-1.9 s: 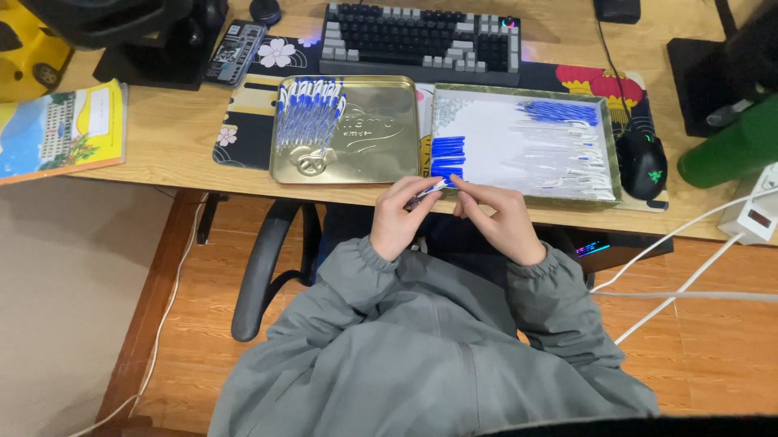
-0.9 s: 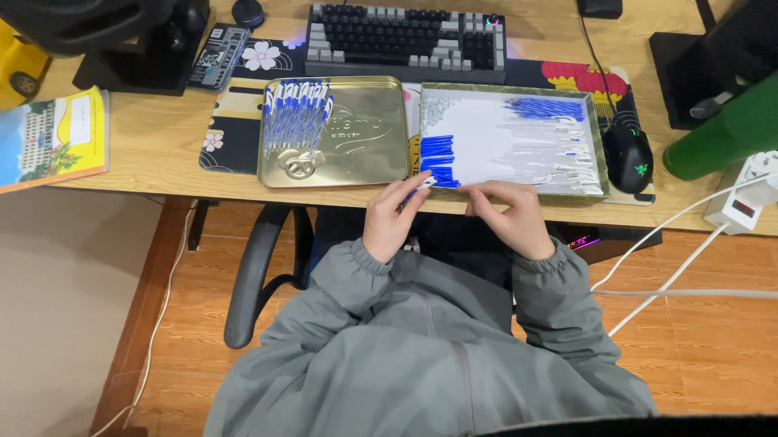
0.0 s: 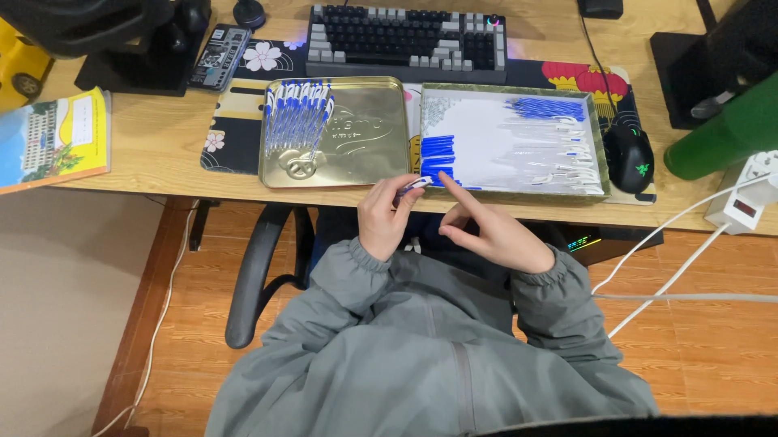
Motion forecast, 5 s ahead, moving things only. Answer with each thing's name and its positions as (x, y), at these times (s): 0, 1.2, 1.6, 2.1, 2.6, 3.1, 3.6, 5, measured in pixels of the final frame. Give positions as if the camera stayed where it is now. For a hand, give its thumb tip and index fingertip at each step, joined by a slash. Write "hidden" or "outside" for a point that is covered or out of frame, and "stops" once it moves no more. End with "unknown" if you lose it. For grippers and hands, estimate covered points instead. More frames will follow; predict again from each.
blue and white click pen: (415, 186) (459, 162) (462, 164) (458, 171) (454, 143) (336, 112) (335, 98) hidden
left hand: (422, 189)/(418, 176) (460, 167)/(456, 156) (462, 172)/(453, 145) (468, 178)/(463, 160) (441, 157)/(449, 138) (355, 135)/(339, 119) (366, 123)/(339, 101) (362, 120)/(339, 99)
right hand: (448, 234)/(440, 174) (458, 248)/(463, 185) (468, 215)/(494, 157) (471, 227)/(492, 164) (459, 250)/(443, 228) (456, 252)/(440, 231) (454, 256)/(436, 231) (547, 172)/(546, 166)

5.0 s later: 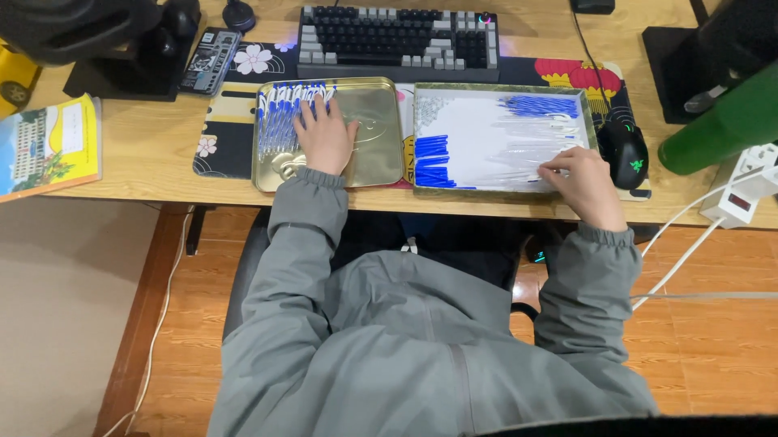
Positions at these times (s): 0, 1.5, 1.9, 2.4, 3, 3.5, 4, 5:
clear pen barrel with white clip: hidden (544, 152) (446, 151) (400, 153) (406, 154) stops
left hand: (355, 123)/(331, 102) (467, 170)/(466, 143) (420, 171)/(433, 151) (390, 169)/(397, 150) (396, 169)/(402, 152) stops
right hand: (541, 171)/(541, 166) (563, 154)/(564, 151) (470, 142)/(465, 131) (457, 110)/(458, 109) (450, 102)/(451, 103) (446, 100)/(449, 102) (451, 103)/(452, 100) (462, 119)/(467, 119)

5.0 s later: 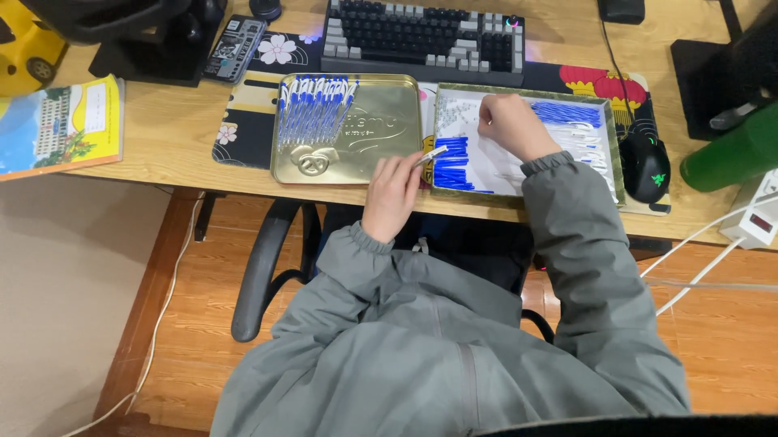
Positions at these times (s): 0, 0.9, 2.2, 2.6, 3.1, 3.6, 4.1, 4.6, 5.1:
clear pen barrel with white clip: (428, 157) (448, 196) (454, 191) (447, 189) (452, 184) stops
left hand: (419, 170)/(422, 155) (455, 201)/(460, 186) (450, 198)/(456, 182) (449, 197)/(455, 181) (454, 194)/(459, 177) (449, 192)/(456, 176) stops
right hand: (482, 122)/(488, 122) (486, 184)/(490, 179) (479, 187)/(480, 180) (494, 172)/(492, 159) (564, 110)/(562, 110) (575, 111)/(570, 116) (577, 111)/(571, 116) (574, 112)/(570, 118) (567, 115)/(574, 112)

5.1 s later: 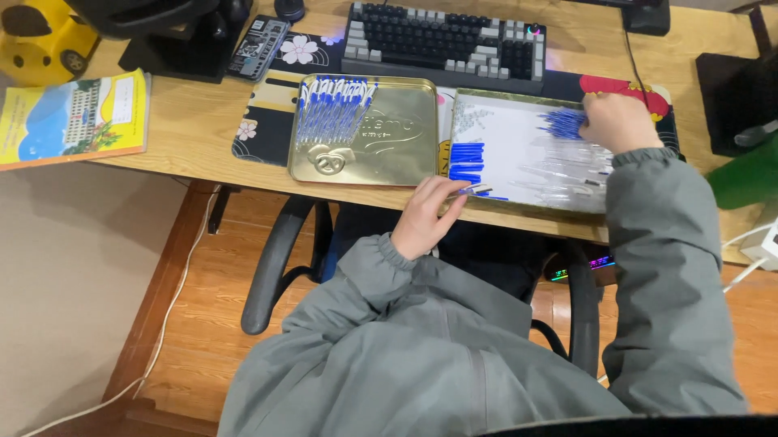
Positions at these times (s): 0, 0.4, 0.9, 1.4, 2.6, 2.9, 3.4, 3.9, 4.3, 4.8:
clear pen barrel with white clip: (469, 191) (458, 193) (456, 194) (462, 195) (462, 197) (462, 196) (452, 191) (453, 188) (453, 189) (463, 194)
thin blue ink refill: hidden (610, 127) (564, 174) (527, 175) (538, 176) (526, 181) (484, 183) hidden hidden hidden
left hand: (463, 200)/(468, 184) (460, 202)/(462, 185) (454, 201)/(449, 169) (458, 202)/(454, 174) (459, 203)/(456, 177) (459, 203)/(456, 177) (451, 198)/(447, 172) (449, 194)/(447, 171) (450, 195)/(453, 181) (460, 202)/(460, 192)
right hand: (586, 126)/(594, 123) (604, 132)/(611, 115) (548, 173)/(541, 170) (507, 186)/(503, 180) (496, 188)/(501, 181) (490, 190)/(492, 188) (497, 181)/(486, 174) (483, 181)/(482, 176) (485, 196)/(482, 190) (474, 198)/(473, 186)

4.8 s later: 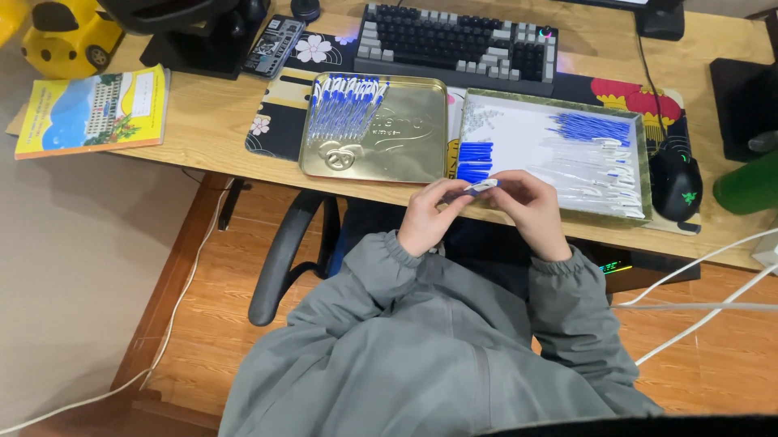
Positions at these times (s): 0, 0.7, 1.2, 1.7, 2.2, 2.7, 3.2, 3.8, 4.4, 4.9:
clear pen barrel with white clip: (474, 188) (468, 187) (471, 190) (474, 197) (463, 183) (468, 189) (470, 187) (469, 189) (464, 186) (460, 179)
left hand: (471, 196)/(471, 186) (463, 193)/(468, 182) (462, 194)/(470, 188) (470, 201)/(475, 194) (457, 187)/(461, 177) (463, 193)/(467, 182) (464, 193)/(469, 179) (463, 193)/(466, 170) (461, 192)/(464, 178) (454, 187)/(456, 175)
right hand: (484, 191)/(484, 180) (505, 188)/(500, 179) (506, 195)/(502, 187) (497, 206)/(498, 196) (510, 184)/(506, 172) (496, 191)/(493, 184) (496, 188)/(497, 181) (496, 192)/(497, 191) (517, 184)/(507, 178) (500, 195)/(489, 172)

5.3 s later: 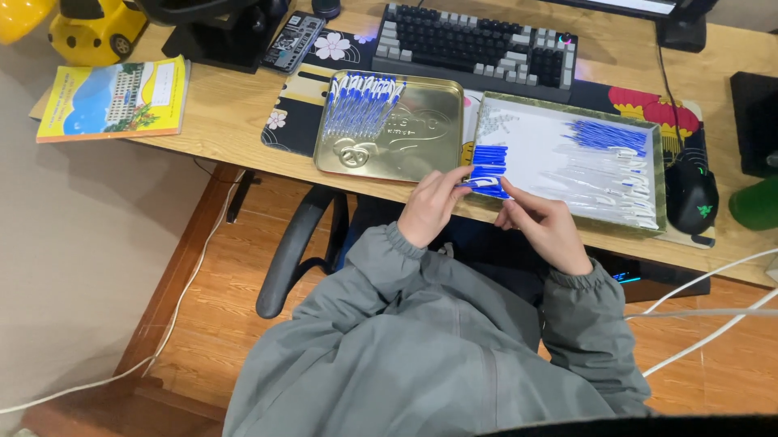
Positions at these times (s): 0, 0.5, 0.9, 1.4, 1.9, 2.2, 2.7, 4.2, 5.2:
clear pen barrel with white clip: (473, 183) (473, 183) (475, 181) (472, 181) (475, 183) (475, 180) (491, 184) (518, 195) (402, 96)
left hand: (467, 190)/(472, 169) (467, 189)/(470, 177) (468, 188)/(471, 175) (467, 189)/(470, 173) (470, 187)/(472, 178) (471, 187)/(472, 175) (486, 189)/(489, 174) (511, 200)/(515, 188) (437, 137)/(417, 108)
right hand: (507, 206)/(497, 181) (529, 201)/(520, 169) (510, 207)/(503, 173) (502, 210)/(498, 172) (505, 215)/(506, 236) (507, 215)/(507, 172) (500, 241)/(486, 232) (507, 298)/(489, 279) (502, 287)/(486, 258)

